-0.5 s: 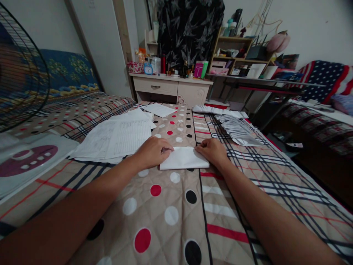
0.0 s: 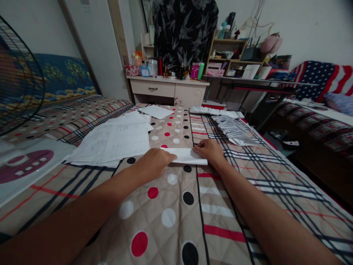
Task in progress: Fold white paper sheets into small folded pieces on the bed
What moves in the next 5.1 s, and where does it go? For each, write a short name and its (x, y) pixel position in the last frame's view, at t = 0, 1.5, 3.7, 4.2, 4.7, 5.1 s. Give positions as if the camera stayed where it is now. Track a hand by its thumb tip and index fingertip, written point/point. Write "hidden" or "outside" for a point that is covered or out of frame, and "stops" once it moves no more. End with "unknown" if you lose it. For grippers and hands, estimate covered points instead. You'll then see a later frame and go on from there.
white paper sheet: (185, 156) (174, 134) (175, 137) (168, 132) (168, 131) (174, 138)
right hand: (195, 148)/(197, 151) (188, 142)/(192, 146) unknown

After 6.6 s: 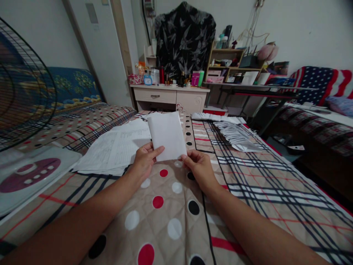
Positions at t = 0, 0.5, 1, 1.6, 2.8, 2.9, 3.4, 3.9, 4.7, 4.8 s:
white paper sheet: (167, 136) (171, 139) (170, 145) (177, 152) (187, 166) (188, 167) (189, 156) stops
left hand: (166, 148)/(163, 142) (169, 150)/(166, 145) (165, 146)/(165, 144) (162, 143)/(157, 151) (185, 168)/(180, 153) (191, 178)/(189, 159) (190, 184)/(191, 163) (189, 185)/(188, 161) (182, 175)/(177, 163) (181, 172)/(176, 165)
right hand: (180, 155)/(183, 161) (181, 155)/(186, 165) (180, 159)/(189, 165) (194, 150)/(202, 154) (198, 162)/(202, 164) (197, 159)/(201, 161) (191, 147)/(196, 135) (189, 184)/(198, 157) (204, 170)/(194, 162) (203, 167)/(195, 162)

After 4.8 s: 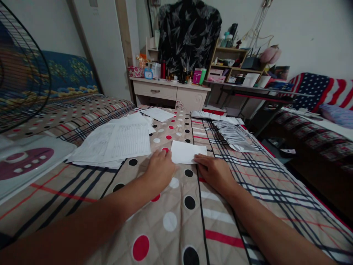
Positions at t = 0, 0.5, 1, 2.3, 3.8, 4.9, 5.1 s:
white paper sheet: (188, 152) (187, 154) (187, 154) (186, 149) stops
left hand: (178, 168)/(174, 161) (185, 163)/(184, 165) (176, 159)/(176, 163) (178, 160)/(176, 164) (178, 147)/(174, 150) (177, 144)/(175, 147) (177, 143)/(176, 145)
right hand: (200, 164)/(193, 159) (192, 163)/(189, 163) (198, 163)/(195, 165) (194, 163)/(189, 157) (198, 146)/(198, 151) (194, 145)/(196, 148) (194, 145)/(196, 148)

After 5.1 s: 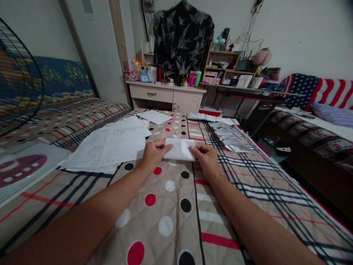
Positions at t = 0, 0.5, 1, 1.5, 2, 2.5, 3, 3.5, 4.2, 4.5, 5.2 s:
white paper sheet: (180, 149) (180, 151) (182, 151) (183, 151) (183, 151) (183, 151) (183, 151) (183, 152) (183, 154) (181, 157) (180, 161)
left hand: (173, 145)/(172, 147) (174, 147)/(168, 151) (175, 149)/(169, 150) (176, 149)/(170, 152) (174, 147)/(170, 147) (173, 147)/(171, 146) (173, 146)/(169, 147) (173, 147)/(169, 148) (173, 148)/(167, 147) (170, 151)/(168, 147) (174, 155)/(177, 157)
right hand: (190, 147)/(192, 150) (190, 148)/(195, 152) (192, 147)/(197, 150) (193, 146)/(199, 150) (194, 146)/(201, 150) (194, 145)/(201, 150) (194, 146)/(201, 151) (196, 145)/(201, 151) (195, 146)/(205, 145) (192, 151)/(199, 146) (191, 156)/(188, 155)

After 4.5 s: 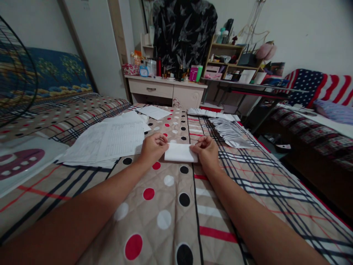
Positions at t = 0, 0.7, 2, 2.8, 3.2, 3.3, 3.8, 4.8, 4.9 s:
white paper sheet: (180, 152) (179, 157) (182, 156) (180, 156) (188, 133) (184, 134) (177, 135) (185, 135) (185, 134)
left hand: (169, 146)/(168, 143) (173, 150)/(177, 153) (173, 156)/(177, 152) (174, 162)/(176, 152) (179, 145)/(174, 136) (187, 149)/(184, 148) (183, 150)/(182, 156) (184, 142)/(180, 151) (184, 143)/(180, 151)
right hand: (191, 146)/(199, 142) (191, 152)/(188, 151) (149, 176)/(164, 148) (188, 156)/(192, 155) (192, 142)/(196, 148) (189, 143)/(193, 148) (183, 146)/(183, 154) (192, 144)/(197, 153) (188, 146)/(192, 152)

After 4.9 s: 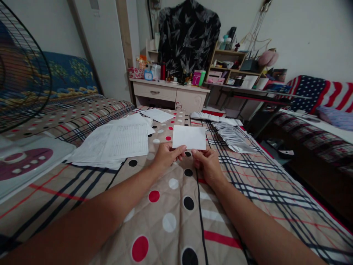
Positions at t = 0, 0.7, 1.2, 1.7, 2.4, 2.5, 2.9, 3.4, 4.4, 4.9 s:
white paper sheet: (189, 138) (184, 138) (190, 148) (186, 161) (180, 154) (180, 155) (180, 159) (181, 157) (190, 149) (186, 155)
left hand: (189, 147)/(185, 154) (182, 146)/(178, 153) (188, 156)/(182, 159) (185, 147)/(178, 161) (174, 139)/(170, 150) (174, 139)/(170, 150) (179, 142)/(173, 153) (177, 141)/(169, 152) (189, 161)/(193, 147) (183, 166)/(185, 171)
right hand: (192, 149)/(196, 156) (197, 149)/(200, 155) (192, 153)/(194, 148) (196, 147)/(193, 159) (200, 146)/(198, 149) (197, 148)/(197, 151) (190, 153)/(195, 149) (199, 146)/(196, 148) (198, 153)/(196, 150) (199, 156)/(200, 152)

